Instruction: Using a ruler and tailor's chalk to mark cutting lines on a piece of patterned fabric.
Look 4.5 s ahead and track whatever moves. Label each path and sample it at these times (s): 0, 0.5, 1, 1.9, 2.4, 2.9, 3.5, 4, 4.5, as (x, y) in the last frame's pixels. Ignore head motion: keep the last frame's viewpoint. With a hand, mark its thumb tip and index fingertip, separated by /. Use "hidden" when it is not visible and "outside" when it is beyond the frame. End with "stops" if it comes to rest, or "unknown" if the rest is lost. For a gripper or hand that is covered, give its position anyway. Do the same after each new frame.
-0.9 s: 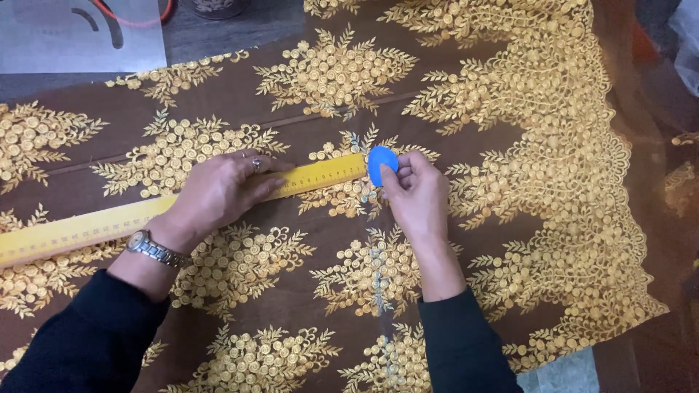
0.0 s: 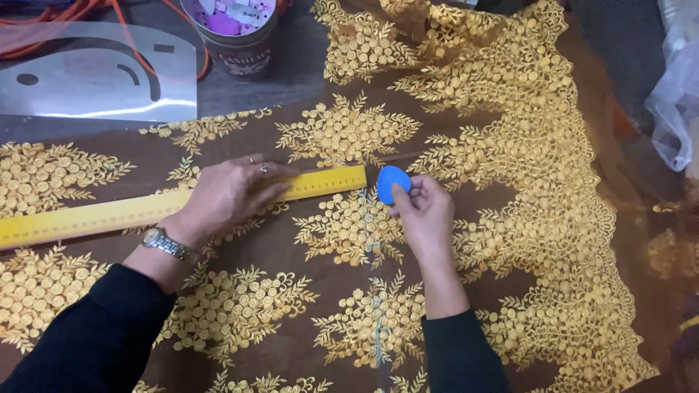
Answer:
long yellow ruler: (164, 206) (171, 202) (173, 202) (168, 185) (170, 185) (171, 172) (121, 265) outside outside
blue tailor's chalk: (393, 184) (383, 179) (379, 176) (378, 161) (377, 159) (373, 157) (413, 210) (342, 336) (421, 258)
left hand: (292, 187)/(294, 180) (295, 189)/(295, 180) (291, 189)/(291, 180) (291, 168)/(289, 164) (288, 170)/(287, 164) (278, 167)/(271, 168) (191, 209)/(193, 189) outside (207, 316)/(204, 277)
right hand: (396, 191)/(400, 188) (388, 184)/(390, 185) (384, 181)/(386, 183) (382, 165)/(385, 167) (380, 163)/(383, 165) (381, 158)/(382, 159) (417, 215)/(416, 215) (345, 351)/(349, 333) (423, 270)/(426, 265)

